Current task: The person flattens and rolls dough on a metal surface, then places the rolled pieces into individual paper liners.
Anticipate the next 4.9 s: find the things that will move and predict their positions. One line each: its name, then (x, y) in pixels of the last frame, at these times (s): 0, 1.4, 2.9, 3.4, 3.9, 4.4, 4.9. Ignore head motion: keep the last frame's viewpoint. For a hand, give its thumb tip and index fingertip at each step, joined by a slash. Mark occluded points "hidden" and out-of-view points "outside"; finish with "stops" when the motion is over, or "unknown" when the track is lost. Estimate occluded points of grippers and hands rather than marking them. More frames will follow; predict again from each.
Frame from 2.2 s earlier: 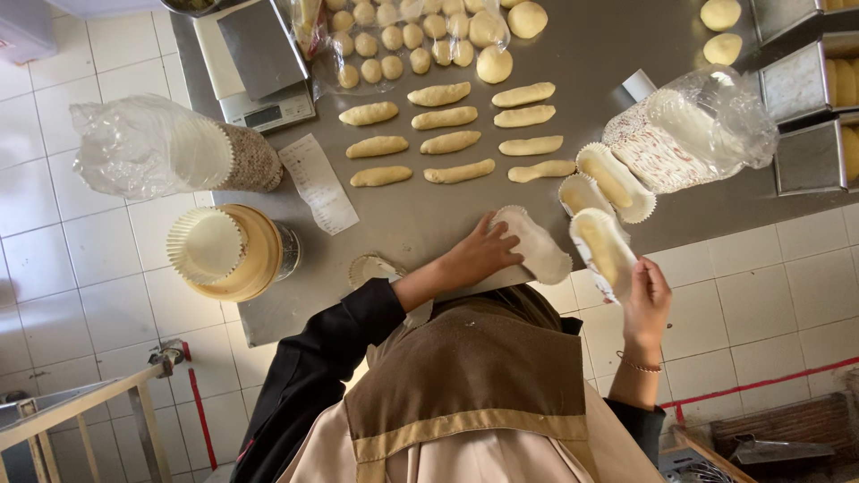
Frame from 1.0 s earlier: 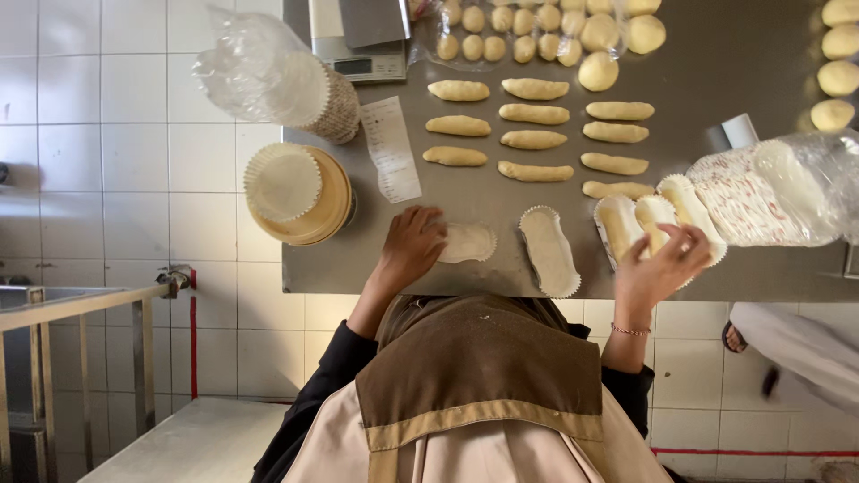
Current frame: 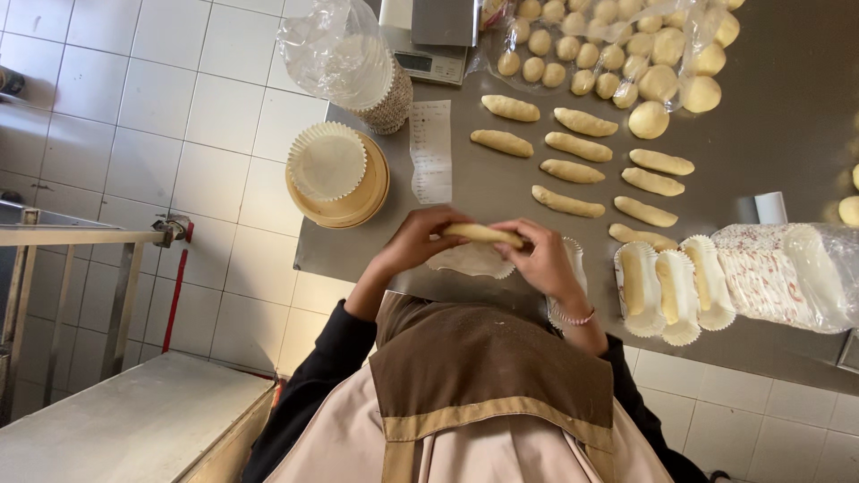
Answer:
rolled dough log: (481, 235) (467, 252) (467, 252) (465, 250) (472, 237) (475, 243) (460, 255)
left hand: (466, 245)/(470, 224) (447, 255)/(446, 235) (445, 250)/(445, 238) (444, 248)/(444, 236) (453, 239)/(453, 227) (455, 248)/(455, 230) (438, 252)/(432, 248)
right hand: (494, 245)/(490, 230) (480, 259)/(483, 239) (479, 259)/(482, 247) (477, 256)/(486, 228) (484, 248)/(493, 236) (496, 253)/(499, 239) (478, 262)/(491, 257)

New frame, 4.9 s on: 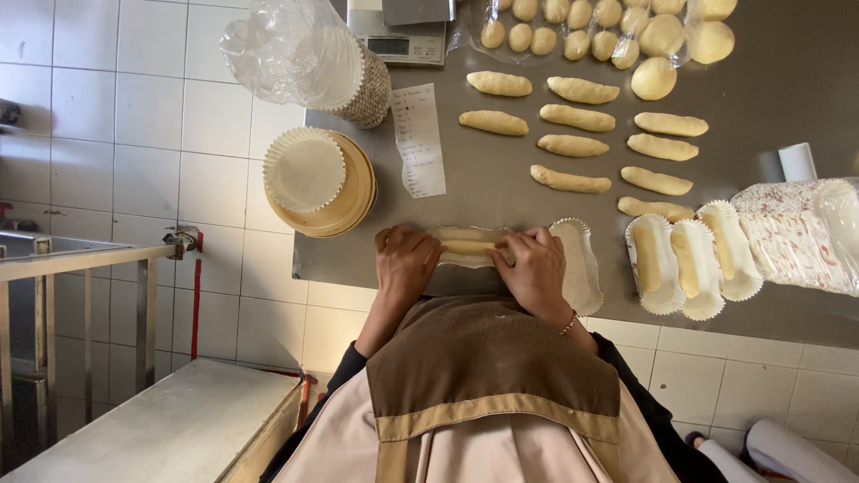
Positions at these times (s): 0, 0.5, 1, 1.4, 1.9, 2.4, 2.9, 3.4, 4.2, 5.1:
oval white paper liner: (467, 247) (467, 245) (510, 234) (632, 274) (616, 263) (611, 254) stops
oval white paper liner: (577, 266) (577, 266) (577, 266) (575, 265) (549, 260) (543, 251) (546, 251) (539, 253) (530, 245) (632, 179)
rolled dough log: (467, 247) (466, 243) (504, 231) (624, 273) (607, 262) (606, 254) stops
rolled dough log: (570, 181) (570, 181) (570, 181) (570, 181) (570, 181) (567, 179) (546, 251) (540, 252) (528, 249) (632, 183)
left hand: (443, 248)/(436, 245) (442, 244)/(436, 238) (473, 227)/(470, 207) (553, 275)/(567, 263) (525, 265)/(533, 261) (547, 180)/(554, 166) (521, 247)/(521, 233) (515, 239)/(511, 239) (500, 239)/(514, 228) (529, 168)/(532, 162)
right hand: (487, 253)/(500, 245) (490, 250)/(503, 225) (526, 243)/(542, 214) (636, 300)/(657, 287) (638, 277)/(668, 268) (585, 194)/(588, 178) (559, 269)/(574, 264) (553, 267)/(565, 265) (551, 258)/(550, 245) (667, 193)/(663, 185)

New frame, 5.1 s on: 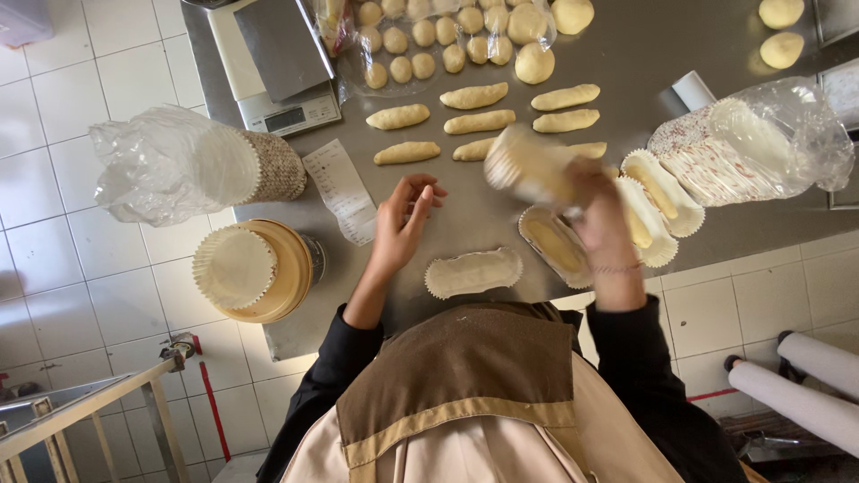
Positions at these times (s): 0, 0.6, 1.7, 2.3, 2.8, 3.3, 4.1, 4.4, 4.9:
oval white paper liner: (554, 247) (554, 247) (558, 246) (546, 243) (638, 41) outside (657, 16) stops
oval white paper liner: (536, 166) (618, 68) stops
rolled dough log: (552, 246) (552, 246) (556, 246) (545, 242) (632, 50) (620, 3) (652, 19) stops
rolled dough log: (540, 169) (612, 72) stops
rolled dough log: (572, 173) (572, 173) (572, 173) (572, 173) (572, 173) (572, 173) (574, 171) (559, 196) (548, 243)
left hand: (430, 193)/(434, 185) (498, 223)/(493, 200) (535, 231)/(550, 213) (537, 208)/(533, 202) (468, 126)/(468, 116) (435, 192)/(434, 183) (547, 183)/(549, 170) (518, 197)/(525, 178) (527, 217)/(525, 206)
right hand: (574, 168)/(569, 160) (591, 153)/(600, 136) (586, 264)/(584, 246) (587, 241)/(587, 241) (681, 64)/(679, 55) (651, 18)/(671, 1) (598, 176)/(599, 159) (594, 207)/(596, 189) (558, 265)/(574, 262)

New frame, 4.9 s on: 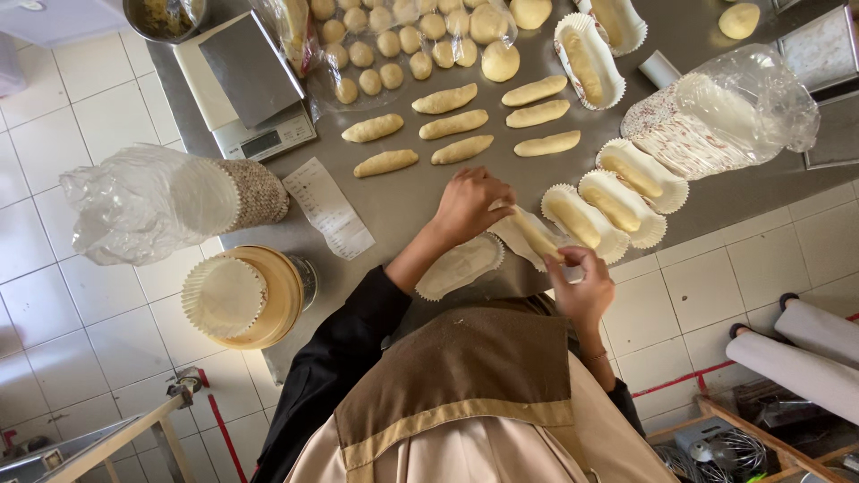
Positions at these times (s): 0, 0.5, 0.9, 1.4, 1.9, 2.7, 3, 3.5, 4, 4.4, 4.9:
oval white paper liner: (525, 240) (526, 236) (528, 239) (519, 243) (520, 181) (525, 166) (543, 164) stops
rolled dough log: (534, 235) (527, 233) (528, 239) (518, 242) (521, 185) (522, 170) (542, 166) stops
rolled dough log: (546, 144) (546, 144) (546, 144) (546, 144) (546, 144) (659, 147) (609, 221) (541, 232) (525, 233) (523, 235) (525, 240)
left hand: (512, 212)/(508, 202) (488, 215)/(493, 213) (500, 227)/(517, 205) (493, 210)/(499, 207) (485, 168)/(483, 165) (484, 152)/(481, 149) (503, 148)/(505, 138) (511, 227)/(517, 211) (502, 223)/(494, 211) (485, 222)/(503, 200) (492, 219)/(502, 209)
right hand: (547, 255)/(562, 251) (545, 247)/(566, 237) (551, 251)/(553, 236) (552, 238)/(556, 240) (563, 164)/(564, 155) (664, 159)/(675, 145) (610, 226)/(616, 199) (559, 252)/(560, 234) (537, 251)/(547, 252) (540, 250)/(555, 231) (552, 247)/(555, 243)

